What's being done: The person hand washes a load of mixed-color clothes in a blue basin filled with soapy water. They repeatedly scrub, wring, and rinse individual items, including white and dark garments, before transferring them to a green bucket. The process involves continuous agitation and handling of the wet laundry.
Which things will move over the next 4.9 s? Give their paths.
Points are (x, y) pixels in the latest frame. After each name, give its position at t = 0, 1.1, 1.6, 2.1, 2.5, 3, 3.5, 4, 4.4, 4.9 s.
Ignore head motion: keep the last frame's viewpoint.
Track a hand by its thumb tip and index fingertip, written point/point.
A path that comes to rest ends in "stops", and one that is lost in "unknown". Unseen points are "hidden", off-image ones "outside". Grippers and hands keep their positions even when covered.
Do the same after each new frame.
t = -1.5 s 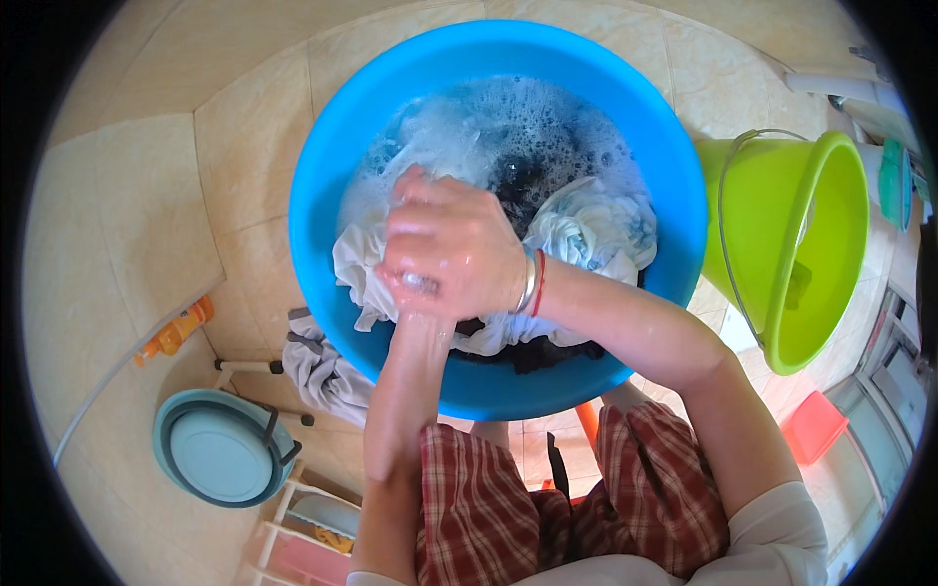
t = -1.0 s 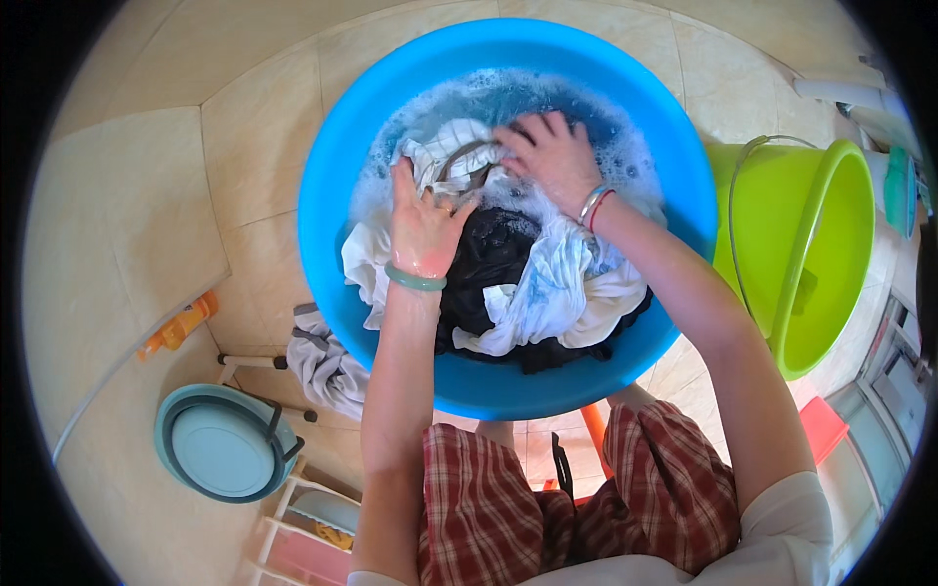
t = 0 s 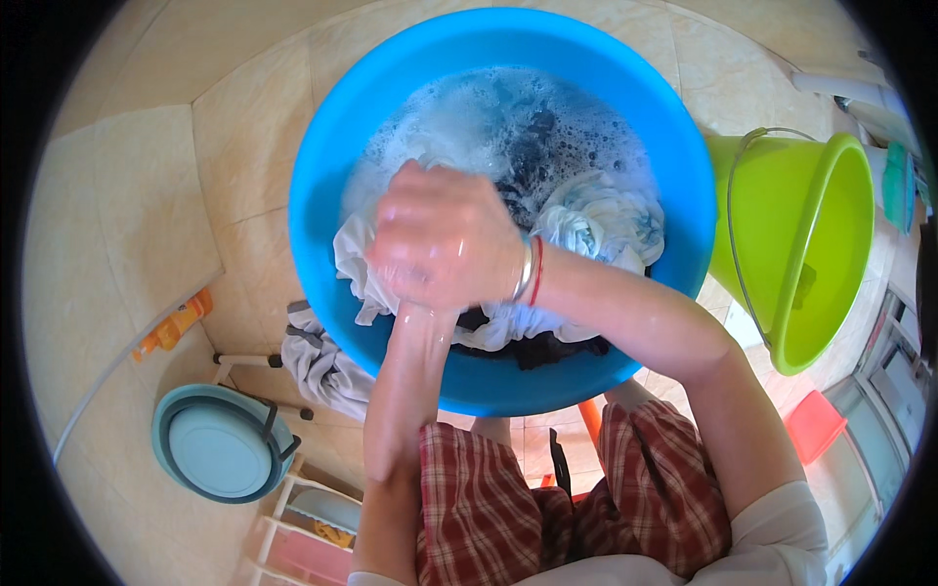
white and brown shirt: (425, 205) (441, 195) (459, 218) (461, 142) (447, 180) (432, 220) (465, 165) (495, 148) (481, 187) (451, 204)
left hand: (401, 164)/(440, 160) (383, 148)/(441, 138) (410, 171)/(442, 168) (382, 150)/(403, 141) (407, 142)/(444, 128) (407, 176)/(436, 158) (403, 190)/(385, 161) (468, 176)/(461, 163) (447, 255)/(420, 247) (364, 247)/(322, 239)
right hand: (388, 248)/(402, 246) (412, 332)/(408, 323) (444, 163)/(453, 160) (507, 140)/(510, 120) (433, 278)/(427, 276) (381, 251)/(395, 246) (563, 151)/(562, 140) (524, 170)/(518, 141) (552, 198)/(550, 168) (593, 246)/(597, 224)

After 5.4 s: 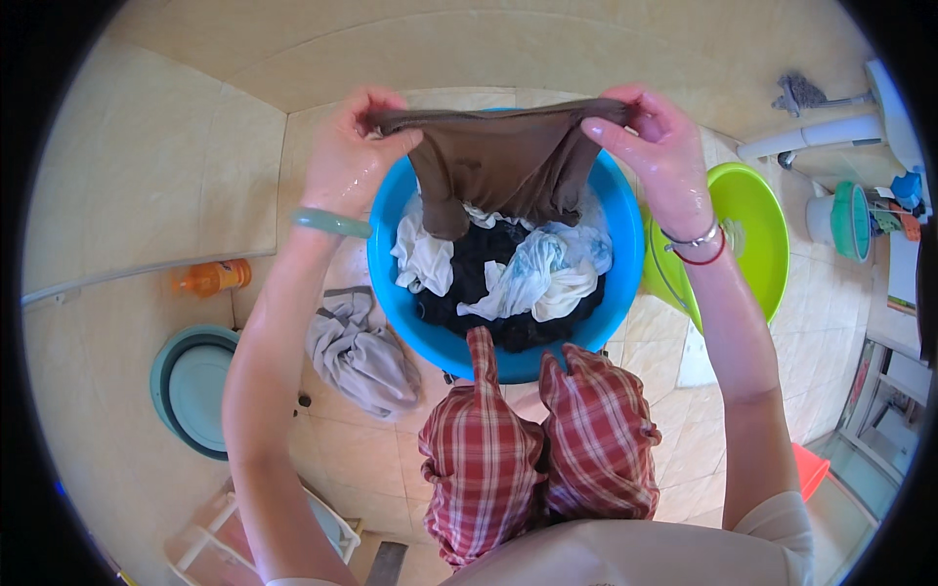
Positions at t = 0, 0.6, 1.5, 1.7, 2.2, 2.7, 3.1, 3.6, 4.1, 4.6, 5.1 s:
white and brown shirt: (498, 158) (512, 189) (521, 206) (529, 199) (498, 183) (502, 186) (513, 202) (500, 196) (486, 203) (505, 180) (487, 192)
left hand: (416, 139)/(408, 114) (496, 213)/(510, 175) (488, 225)/(490, 216) (496, 218)/(500, 208) (480, 188)/(506, 164) (469, 183)/(468, 168) (504, 204)/(490, 183) (466, 168)/(493, 165) (469, 166)/(495, 177) (457, 176)/(456, 175) (462, 173)/(488, 174)
right hand: (597, 130)/(599, 107) (533, 208)/(530, 177) (533, 223)/(536, 204) (537, 220)/(540, 203) (522, 204)/(526, 173) (530, 193)/(534, 156) (533, 209)/(529, 195) (483, 252)/(463, 214) (468, 242)/(473, 215) (533, 180)/(537, 163) (497, 227)/(486, 215)

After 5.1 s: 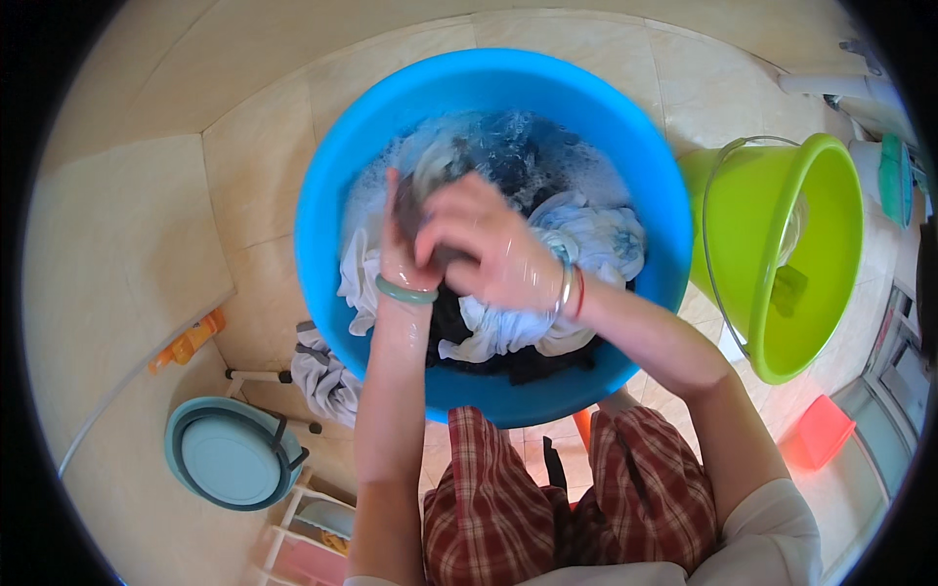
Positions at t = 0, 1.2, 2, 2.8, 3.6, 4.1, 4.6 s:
white and brown shirt: (437, 198) (492, 249) (491, 330) (462, 245) (494, 274) (788, 302) (804, 238)
left hand: (393, 173)/(437, 159) (558, 299)/(584, 292) (542, 361)/(539, 361) (407, 260)/(411, 228) (315, 272)/(441, 216) (857, 279)/(843, 270) (838, 249)/(806, 221)
right hand: (460, 258)/(436, 250) (503, 192)/(445, 214) (412, 301)/(439, 331) (491, 221)/(470, 209) (598, 223)/(526, 194) (829, 325)/(819, 288) (824, 243)/(803, 218)

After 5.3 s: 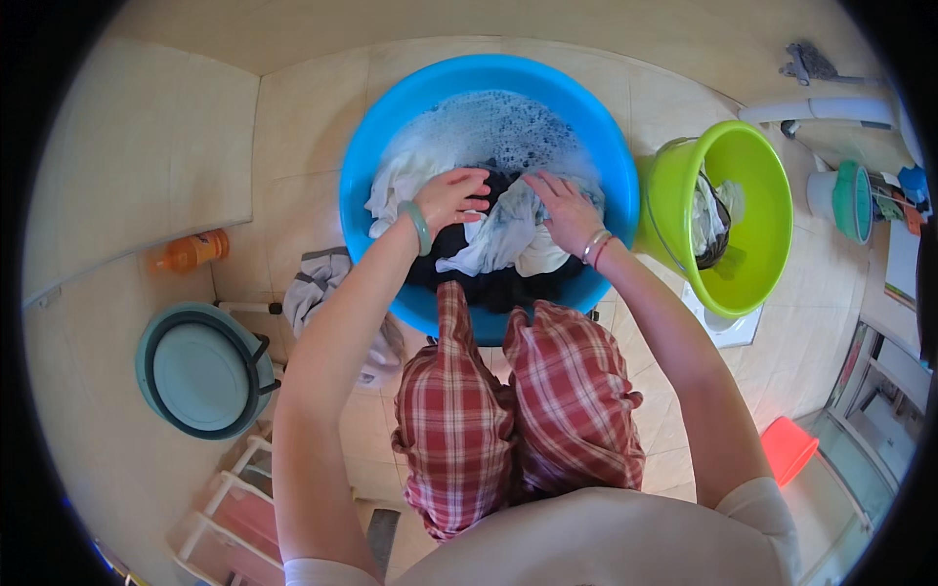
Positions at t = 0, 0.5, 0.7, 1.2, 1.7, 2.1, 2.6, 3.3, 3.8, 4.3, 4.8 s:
black garment with white print: (454, 242) (454, 242) (454, 242) (454, 242) (454, 242) (454, 242) (454, 242) (502, 248) (512, 225) (516, 171) (389, 59)
blue and white tie-dye garment: (506, 230) (514, 210) (519, 204) (464, 202) (441, 194) (440, 200) (461, 169) (469, 165) (451, 244) (462, 257) (455, 257)
cream white garment: (542, 255) (542, 255) (542, 255) (511, 233) (521, 209) (552, 192) (499, 237) (528, 177) (516, 158) (515, 162) (518, 222)
left hand: (480, 178)/(486, 180) (504, 251)/(497, 213) (486, 222)/(482, 208) (435, 198)/(433, 195) (402, 209)/(401, 204) (408, 221)/(407, 205) (447, 203)/(437, 146) (468, 218)/(483, 168) (493, 178)/(484, 134) (496, 222)/(500, 185) (516, 279)/(531, 259)
right hand: (547, 217)/(533, 182) (539, 218)/(553, 184) (550, 247)/(560, 199) (550, 229)/(541, 213) (594, 166)/(571, 158) (654, 116)/(618, 116) (521, 237)/(512, 241) (521, 259)/(521, 235) (549, 207)/(546, 204) (755, 116)/(729, 52) outside

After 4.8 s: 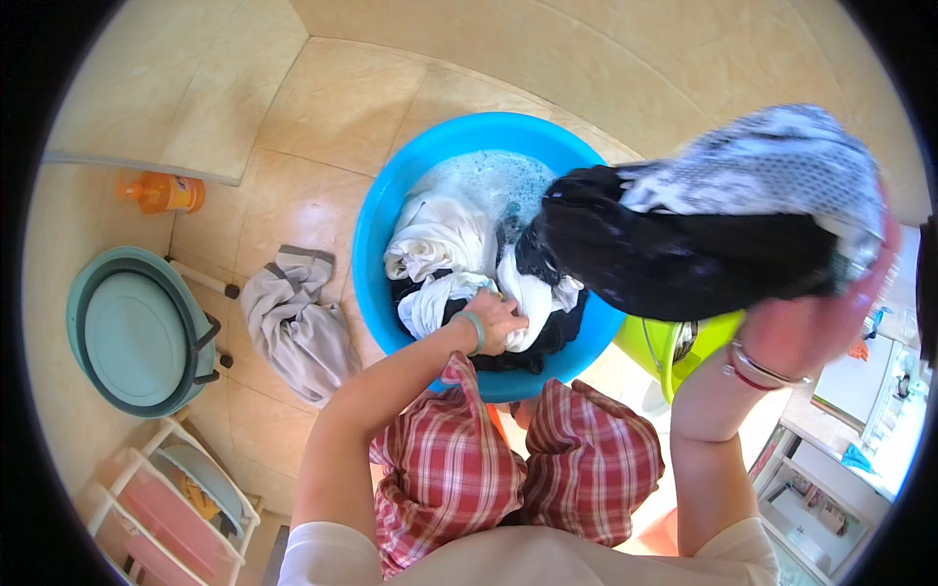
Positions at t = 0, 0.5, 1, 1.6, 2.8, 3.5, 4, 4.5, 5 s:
black garment with white print: (718, 220) (534, 196) (518, 201) (521, 202) (496, 201) (510, 211) (504, 203) (499, 197) (510, 210)
blue and white tie-dye garment: (440, 303) (441, 299) (478, 282) stops
cream white garment: (528, 293) (537, 279) (550, 247) stops
left hand: (499, 342)/(517, 326) (525, 325)/(525, 303) (488, 220)/(493, 196) (473, 169)/(501, 174) (456, 202)/(443, 197) (476, 189)/(492, 187) (450, 194)/(470, 202) (444, 188)/(451, 192) (466, 177)/(487, 181)
right hand: (825, 233)/(807, 200) (557, 223)/(571, 200) (515, 231)/(515, 210) (456, 294)/(463, 273) (503, 216)/(518, 189) (436, 283)/(446, 273) (449, 227)/(464, 234) (508, 217)/(523, 195) (453, 269)/(459, 260)

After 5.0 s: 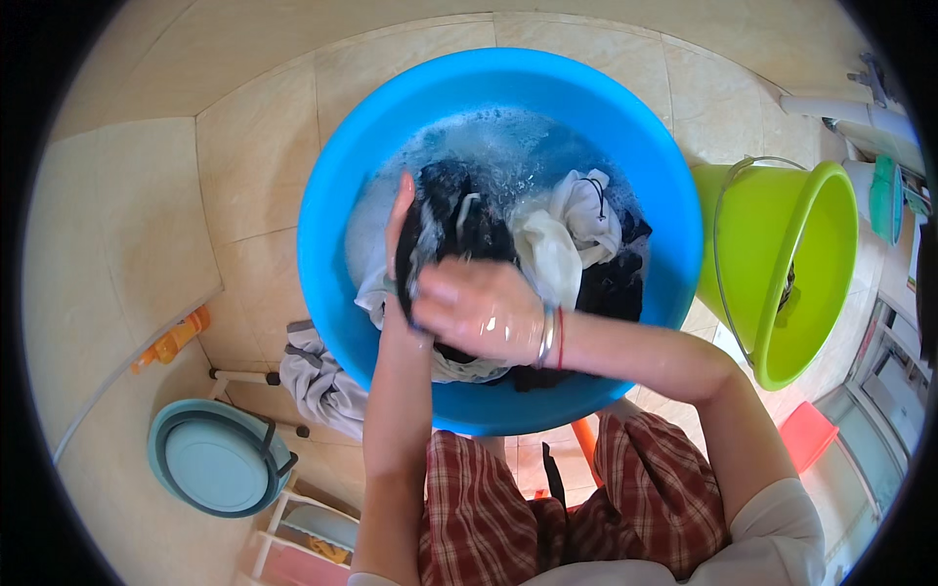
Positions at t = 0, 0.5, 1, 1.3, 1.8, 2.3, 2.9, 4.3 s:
black garment with white print: (454, 234) (455, 234) (462, 193) (457, 186) (463, 238) (482, 228) (463, 238) (474, 262)
left hand: (405, 179)/(442, 161) (406, 201)/(446, 181) (394, 203)/(410, 189) (410, 188)/(423, 180) (410, 188)/(434, 163) (398, 207)/(431, 209) (355, 197)/(401, 185) (423, 209)/(452, 202)
right hand: (436, 317)/(435, 308) (383, 304)/(408, 299) (504, 170)/(514, 140) (492, 168)/(492, 152) (383, 360)/(400, 341) (517, 178)/(536, 185) (510, 167)/(514, 146) (450, 188)/(461, 190)

